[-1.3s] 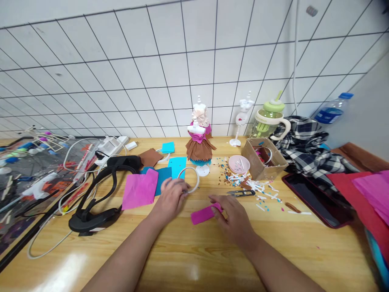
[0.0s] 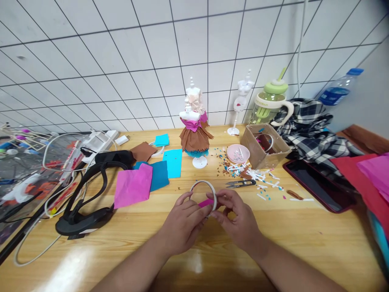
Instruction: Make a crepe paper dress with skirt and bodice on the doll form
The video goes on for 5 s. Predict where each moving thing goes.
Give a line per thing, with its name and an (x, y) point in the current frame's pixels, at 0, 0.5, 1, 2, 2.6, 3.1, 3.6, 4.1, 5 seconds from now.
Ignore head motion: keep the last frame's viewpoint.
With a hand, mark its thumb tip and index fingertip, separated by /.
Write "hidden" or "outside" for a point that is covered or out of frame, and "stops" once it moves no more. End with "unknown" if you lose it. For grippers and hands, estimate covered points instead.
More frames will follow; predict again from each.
thin white tape roll: (203, 199) (202, 199) (198, 200) (175, 177) stops
short white strip of tape: hidden hidden hidden (209, 209) (209, 220) (208, 202) (209, 210) (203, 212) (205, 213)
left hand: (203, 218)/(216, 207) (203, 219)/(216, 207) (200, 215)/(208, 210) (183, 189)/(188, 181) (205, 227)/(212, 231) (207, 214)/(218, 209) (207, 217)/(212, 216) (201, 211)/(204, 217) (203, 212)/(208, 216)
right hand: (213, 212)/(216, 197) (213, 210)/(216, 210) (217, 205)/(215, 206) (217, 208)/(216, 211) (212, 211)/(215, 215) (214, 210)/(207, 208) (213, 211)/(210, 212) (210, 216)/(202, 213) (211, 215)/(204, 213)

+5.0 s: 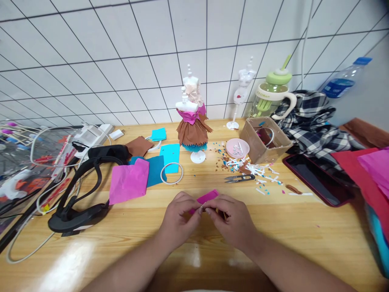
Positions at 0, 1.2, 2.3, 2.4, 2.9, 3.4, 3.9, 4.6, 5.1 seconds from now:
short white strip of tape: (202, 208) (203, 212) (211, 204) (212, 206) (251, 167) hidden hidden hidden hidden
left hand: (201, 208)/(205, 211) (201, 214)/(208, 215) (202, 215)/(211, 219) (203, 219)/(214, 221) (201, 225)/(214, 226) (203, 218)/(208, 227) (205, 227)/(210, 234) (197, 214)/(207, 215) (199, 216)/(209, 216)
right hand: (209, 210)/(202, 209) (208, 214)/(204, 214) (214, 202)/(215, 204) (217, 196)/(219, 199) (257, 171)/(248, 160) (214, 214)/(203, 213) (209, 220)/(210, 220) (223, 211)/(207, 195) (212, 212)/(209, 213)

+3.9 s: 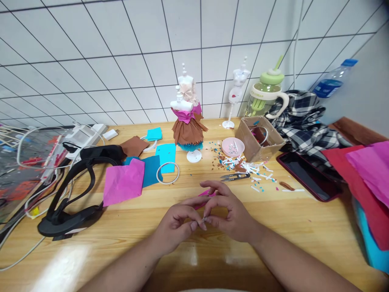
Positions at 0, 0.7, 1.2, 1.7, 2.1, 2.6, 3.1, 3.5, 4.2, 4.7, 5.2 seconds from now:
folded magenta crepe paper strip: (205, 195) (200, 202) (199, 200) (200, 199) (207, 197) (215, 205) (212, 203) (204, 206) (202, 213) (210, 173) (230, 190)
doll form with brown and blue paper skirt: (188, 131) (188, 131) (188, 131) (188, 131) (188, 131) (188, 131) (188, 131) (188, 131) (188, 131) (187, 134) (210, 196)
left hand: (201, 225)/(206, 233) (193, 213)/(203, 214) (195, 215)/(205, 215) (194, 212)/(204, 213) (202, 218)/(210, 196) (219, 220)/(217, 201) (214, 204)/(215, 194) (169, 186)/(173, 181) (162, 165)/(155, 141) (187, 113)/(189, 103) (216, 162)/(213, 139)
right hand: (204, 219)/(205, 219) (219, 209)/(203, 194) (208, 210)/(205, 212) (203, 213)/(200, 211) (220, 187)/(216, 188) (220, 181)/(218, 182) (225, 179)/(223, 181) (228, 176)/(222, 174) (204, 219)/(202, 213) (205, 181)/(200, 175) (245, 183)/(239, 174)

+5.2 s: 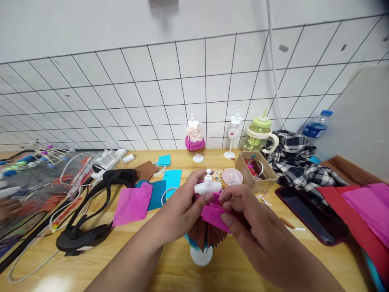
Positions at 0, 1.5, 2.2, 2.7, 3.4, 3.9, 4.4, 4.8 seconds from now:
folded magenta crepe paper strip: (216, 217) (206, 217) (211, 251) (216, 290) (197, 212) (199, 215) (186, 219) (181, 204)
doll form with brown and blue paper skirt: (207, 223) (189, 238) (196, 265) outside (193, 223) (195, 229) (179, 203) (182, 214)
left hand: (209, 194)/(209, 175) (181, 234)/(191, 209) (198, 282)/(196, 245) outside (199, 215)/(185, 183) (192, 225)/(187, 202) (169, 224)/(174, 224) (175, 201)/(170, 195)
right hand: (227, 213)/(222, 205) (216, 210)/(220, 204) (210, 238)/(208, 232) (213, 285)/(210, 274) (207, 237)/(201, 187) (201, 235)/(190, 207) (197, 236)/(193, 207) (198, 211)/(193, 189)

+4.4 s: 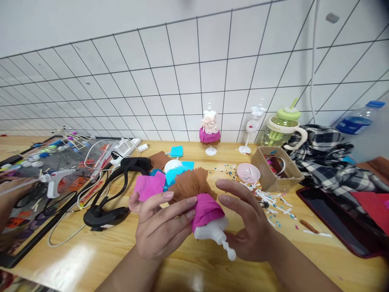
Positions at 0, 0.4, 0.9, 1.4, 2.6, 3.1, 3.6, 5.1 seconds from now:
folded magenta crepe paper strip: (207, 211) (199, 195) (215, 201) (211, 200) (198, 195) (191, 196) (193, 197) (189, 199)
doll form with brown and blue paper skirt: (194, 193) (197, 205) (213, 228) (213, 228) (196, 222) (189, 222) (191, 224) (188, 232)
left hand: (189, 214)/(194, 214) (193, 191)/(187, 185) (211, 197)/(201, 192) (214, 198)/(213, 190) (193, 195)/(196, 187) (186, 195)/(192, 191) (188, 195)/(194, 190) (189, 197)/(191, 191)
right hand: (218, 229)/(218, 199) (218, 204)/(214, 180) (225, 200)/(228, 172) (218, 195)/(217, 175) (253, 213)/(248, 210) (233, 206)/(232, 206) (216, 201)/(218, 207) (195, 198)/(196, 205)

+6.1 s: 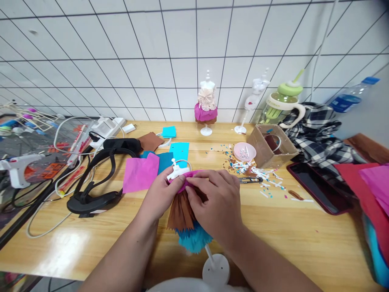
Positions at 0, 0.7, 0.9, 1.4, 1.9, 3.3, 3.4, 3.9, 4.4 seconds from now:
folded magenta crepe paper strip: (187, 178) (190, 177) (189, 177) (188, 179) (184, 181) (186, 188) (187, 187) (179, 170) (182, 160)
doll form with brown and blue paper skirt: (185, 213) (184, 209) (187, 206) (190, 207) (187, 212) (193, 214) (196, 213) (192, 195) (206, 166)
left hand: (187, 172)/(187, 173) (186, 173)/(187, 173) (185, 172)/(186, 172) (186, 173)/(185, 170) (188, 175)/(188, 177) (195, 193)/(193, 181) (193, 192)/(191, 177) (185, 176)/(172, 150) (166, 154)/(164, 141)
right hand: (191, 184)/(188, 182) (192, 188)/(187, 187) (202, 182)/(198, 169) (201, 175)/(200, 177) (192, 181)/(191, 185) (182, 178)/(195, 167) (191, 164)/(199, 163) (210, 234)/(201, 238) (230, 179)/(227, 183)

